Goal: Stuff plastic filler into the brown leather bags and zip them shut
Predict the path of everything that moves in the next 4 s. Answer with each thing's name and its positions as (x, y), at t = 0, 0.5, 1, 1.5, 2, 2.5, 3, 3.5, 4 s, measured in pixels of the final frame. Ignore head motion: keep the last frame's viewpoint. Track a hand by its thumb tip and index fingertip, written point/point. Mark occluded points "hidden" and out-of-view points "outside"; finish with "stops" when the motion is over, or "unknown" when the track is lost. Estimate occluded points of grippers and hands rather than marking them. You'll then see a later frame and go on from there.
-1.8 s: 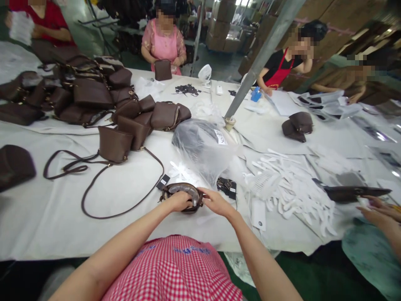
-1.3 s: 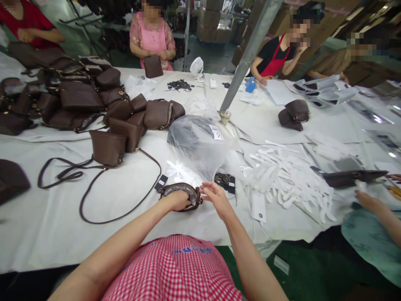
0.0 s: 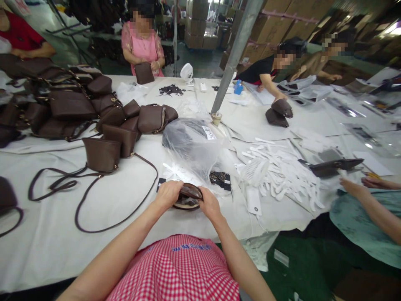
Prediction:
brown leather bag: (187, 196) (185, 195) (186, 196) (184, 196) (182, 199) (181, 198) (183, 198) (178, 197) (184, 206)
left hand: (178, 189)/(180, 189) (171, 192)/(172, 193) (174, 189)/(175, 186) (165, 188)/(167, 184) (190, 218)/(194, 218) (196, 209)/(197, 203) (196, 209)/(199, 205) (190, 207)/(193, 206) (164, 195)/(166, 197)
right hand: (201, 199)/(197, 188) (198, 198)/(200, 191) (202, 197)/(203, 196) (201, 199)/(202, 198) (200, 210)/(198, 207) (203, 205)/(204, 201) (201, 208)/(198, 197) (191, 208)/(191, 204) (199, 210)/(201, 211)

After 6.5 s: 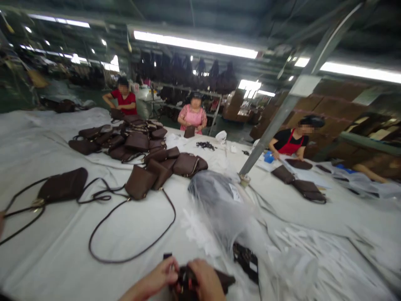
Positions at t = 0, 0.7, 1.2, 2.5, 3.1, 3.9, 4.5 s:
brown leather bag: (195, 284) (197, 282) (197, 281) (202, 282) (198, 283) (207, 278) (214, 280)
left hand: (182, 276)/(183, 274) (179, 280)/(179, 273) (183, 276)/(184, 266) (188, 276)/(186, 271) (183, 282)/(191, 270) (196, 279)/(196, 275) outside/(205, 273)
right hand: (190, 272)/(187, 263) (196, 282)/(187, 274) (196, 282)/(185, 269) (190, 278)/(191, 282) (196, 278)/(192, 281) (201, 282)/(204, 289) (214, 288)/(209, 294)

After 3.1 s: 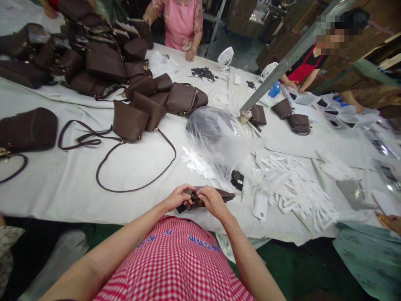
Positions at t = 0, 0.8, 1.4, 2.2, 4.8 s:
brown leather bag: (202, 198) (207, 196) (212, 198) (208, 204) hidden
brown leather bag: (129, 121) (129, 121) (129, 121) (129, 121) (104, 113)
left hand: (190, 199)/(195, 191) (201, 197)/(201, 194) (205, 209)/(207, 192) (192, 204)/(201, 194) (87, 114)/(88, 119)
right hand: (200, 195)/(197, 198) (206, 198)/(208, 202) (216, 200)/(212, 203) (195, 204)/(193, 206) unknown

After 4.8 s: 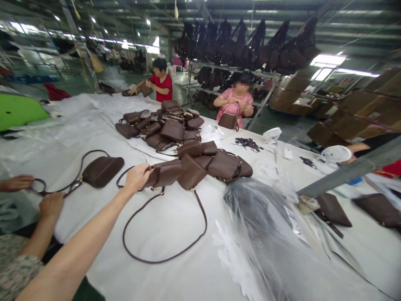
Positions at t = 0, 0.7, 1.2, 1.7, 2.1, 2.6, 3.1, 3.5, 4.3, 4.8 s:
brown leather bag: (163, 174) outside outside outside outside outside outside outside outside outside
small black hang tag: hidden hidden outside outside outside outside outside outside (187, 284) (187, 286)
left hand: (152, 171)/(150, 174) outside (183, 288)/(206, 284) (189, 295)/(217, 292) outside outside outside outside (174, 297)/(176, 281) (183, 286)/(182, 288)

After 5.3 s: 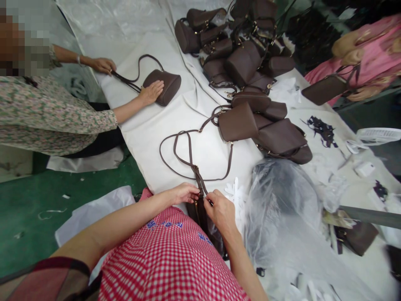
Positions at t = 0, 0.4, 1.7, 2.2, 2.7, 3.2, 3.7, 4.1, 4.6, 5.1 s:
brown leather bag: (207, 222) (207, 224) (198, 206) (201, 211) (204, 216) (207, 221) stops
right hand: (206, 199)/(206, 204) (205, 197)/(205, 201) (204, 198)/(201, 192) unknown

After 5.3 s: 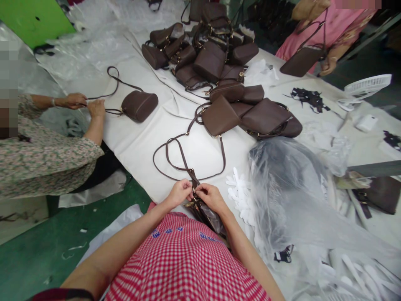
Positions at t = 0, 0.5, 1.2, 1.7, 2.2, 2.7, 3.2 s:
brown leather bag: (208, 217) (208, 217) (207, 217) (208, 218) (208, 218) (211, 220) (219, 224)
left hand: (192, 190)/(192, 188) (195, 191)/(193, 191) (196, 194)/(193, 196) (195, 195)/(193, 196) (195, 194)/(193, 197) (193, 191)/(190, 194) (186, 188)/(184, 191)
right hand: (198, 192)/(196, 193) (196, 190)/(196, 193) (195, 189)/(195, 191) (196, 190)/(194, 194) (195, 190)/(193, 193) (198, 193)/(197, 196) (212, 208)/(205, 204)

